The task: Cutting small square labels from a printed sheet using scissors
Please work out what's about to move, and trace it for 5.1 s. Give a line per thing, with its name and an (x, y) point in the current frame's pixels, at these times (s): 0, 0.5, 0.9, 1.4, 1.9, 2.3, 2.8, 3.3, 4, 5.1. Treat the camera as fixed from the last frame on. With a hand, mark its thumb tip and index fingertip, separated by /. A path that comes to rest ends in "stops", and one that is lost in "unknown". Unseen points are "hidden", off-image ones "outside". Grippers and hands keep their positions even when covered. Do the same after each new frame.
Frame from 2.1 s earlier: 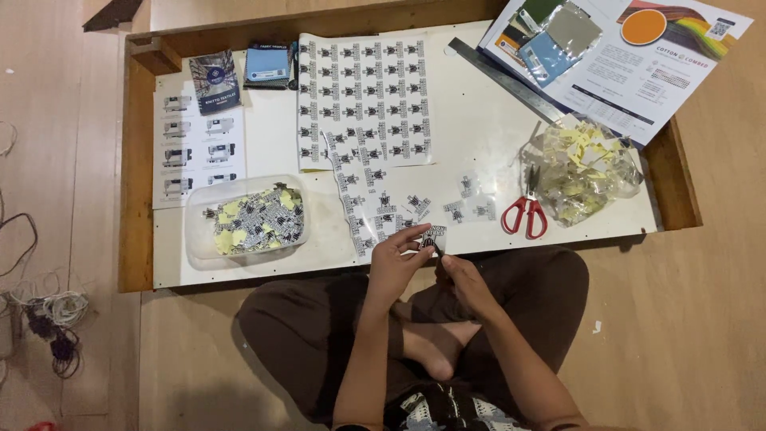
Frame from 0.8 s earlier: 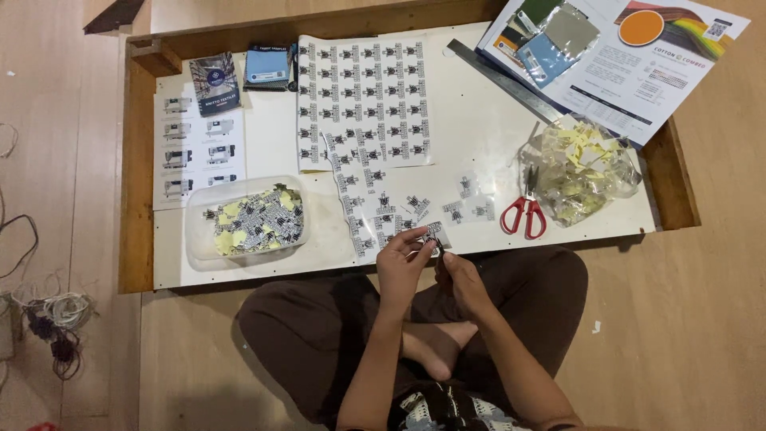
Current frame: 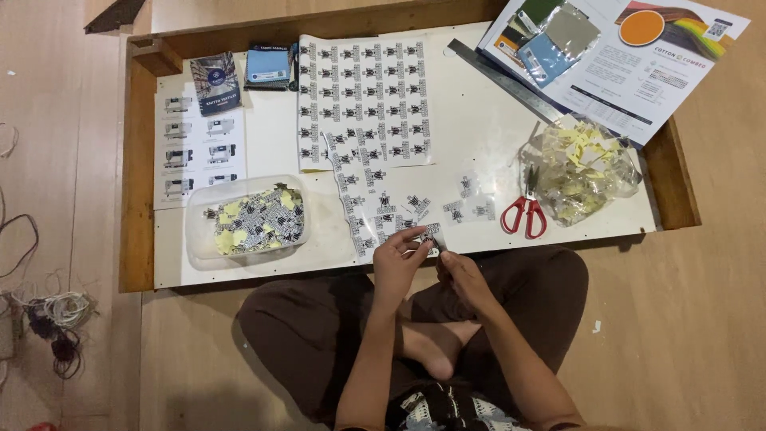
left hand: (430, 244)/(423, 227) (432, 241)/(423, 224) (431, 240)/(424, 223) (432, 242)/(424, 226) (434, 242)/(427, 222) (436, 244)/(426, 223) (436, 243)/(425, 222) (444, 255)/(434, 233) (438, 248)/(432, 243) (428, 238)/(423, 233)
right hand: (446, 254)/(433, 271) (441, 253)/(433, 271) (442, 252)/(433, 272) (442, 252)/(436, 273) (443, 252)/(433, 274) (444, 250)/(431, 270) (442, 249)/(430, 272) (450, 253)/(439, 270) (454, 248)/(440, 256) (449, 246)/(449, 271)

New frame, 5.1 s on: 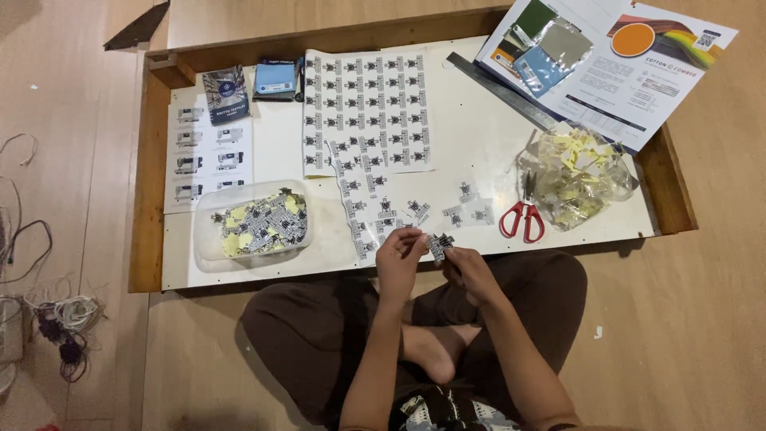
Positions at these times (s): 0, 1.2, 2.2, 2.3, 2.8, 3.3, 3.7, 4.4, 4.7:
small square printed label: (439, 245) (438, 246) (437, 245) (437, 245) (439, 245) (440, 247) (435, 249) (439, 264) (428, 264)
left hand: (426, 237)/(421, 233) (429, 237)/(419, 232) (429, 237)/(417, 232) (430, 237)/(417, 231) (430, 237)/(418, 230) (430, 239)/(419, 232) (429, 244)/(417, 231) (433, 260)/(429, 248) (424, 251)/(421, 241)
right hand: (447, 247)/(446, 270) (443, 249)/(438, 270) (443, 248)/(438, 267) (445, 250)/(441, 268) (444, 250)/(440, 268) (445, 251)/(441, 265) (450, 247)/(450, 269) (440, 253)/(443, 248) (431, 255)/(433, 248)

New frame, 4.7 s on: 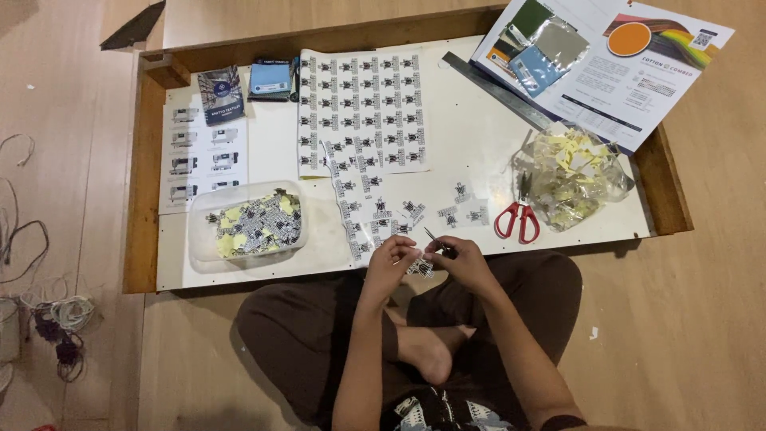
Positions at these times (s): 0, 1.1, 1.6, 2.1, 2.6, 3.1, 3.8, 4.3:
small square printed label: (421, 266) (426, 251) (422, 250) (409, 239) (422, 246) stops
left hand: (418, 252)/(414, 243) (421, 241)/(419, 233) (412, 242)/(405, 242) (399, 232)/(399, 228) (416, 238)/(415, 233) (426, 239)/(422, 233) stops
right hand: (425, 257)/(427, 250) (428, 243)/(430, 238) (427, 237)/(431, 238) (430, 251)/(426, 272) (434, 243)/(435, 273) (435, 242)/(443, 272) stops

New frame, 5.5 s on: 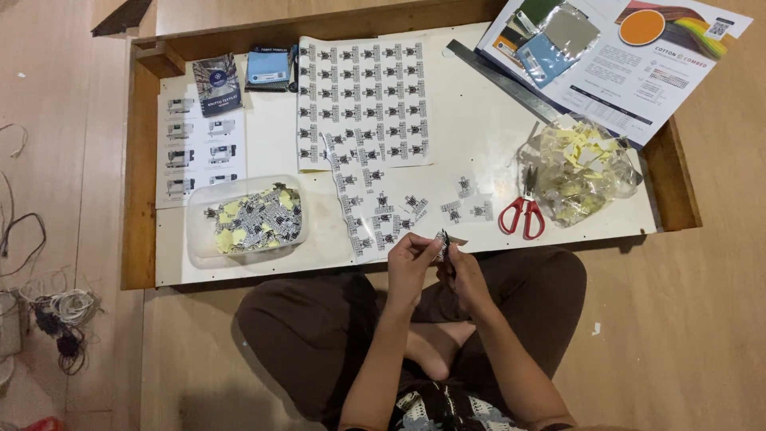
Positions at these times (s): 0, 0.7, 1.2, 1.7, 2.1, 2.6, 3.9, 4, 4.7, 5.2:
small square printed label: (442, 248) (442, 247) (441, 248) (439, 249) (437, 250) (436, 251) (436, 252) (436, 252) (426, 255) (430, 252)
left hand: (440, 241)/(434, 246) (442, 243)/(435, 247) (440, 240)/(434, 238) stops

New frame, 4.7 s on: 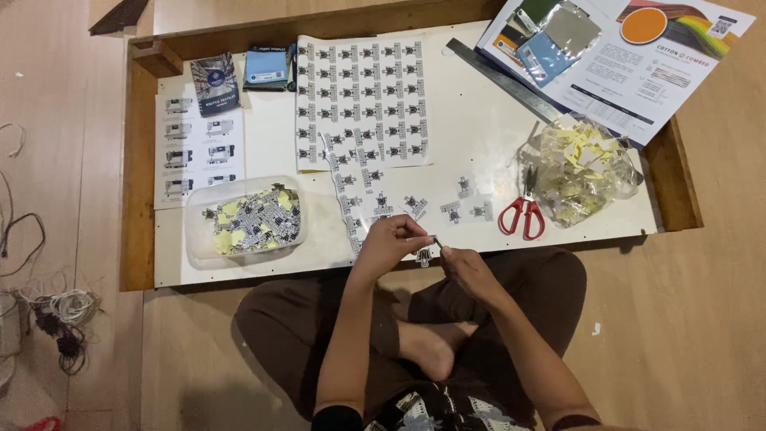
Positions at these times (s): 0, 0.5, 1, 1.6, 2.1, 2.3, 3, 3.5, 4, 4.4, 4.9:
small black thread snips: (438, 243) (439, 241) (447, 241) (445, 242) (442, 242) (446, 240) (449, 239) (438, 230) (434, 217) (456, 213) (444, 212)
small square printed label: (425, 254) (429, 251) (438, 251) (434, 253) (428, 251) (434, 250) (440, 249) (422, 236) (417, 221) hidden hidden
left hand: (430, 243)/(426, 234) (435, 240)/(429, 232) (440, 236)/(432, 232) (439, 240)/(439, 230) (436, 236)/(436, 227) (440, 236)/(439, 227) (442, 234)/(439, 227) (431, 227)/(432, 217) (426, 216)/(428, 210) (311, 179)/(309, 179) (392, 213)/(381, 200)
right hand: (443, 243)/(453, 274) (442, 241)/(451, 272) (447, 238)/(445, 267) (450, 242)/(452, 273) (447, 243)/(454, 273) (447, 242)/(447, 273) (450, 240)/(447, 265) (442, 231)/(449, 260) (437, 219)/(446, 246) (439, 219)/(451, 225) (435, 223)/(445, 222)

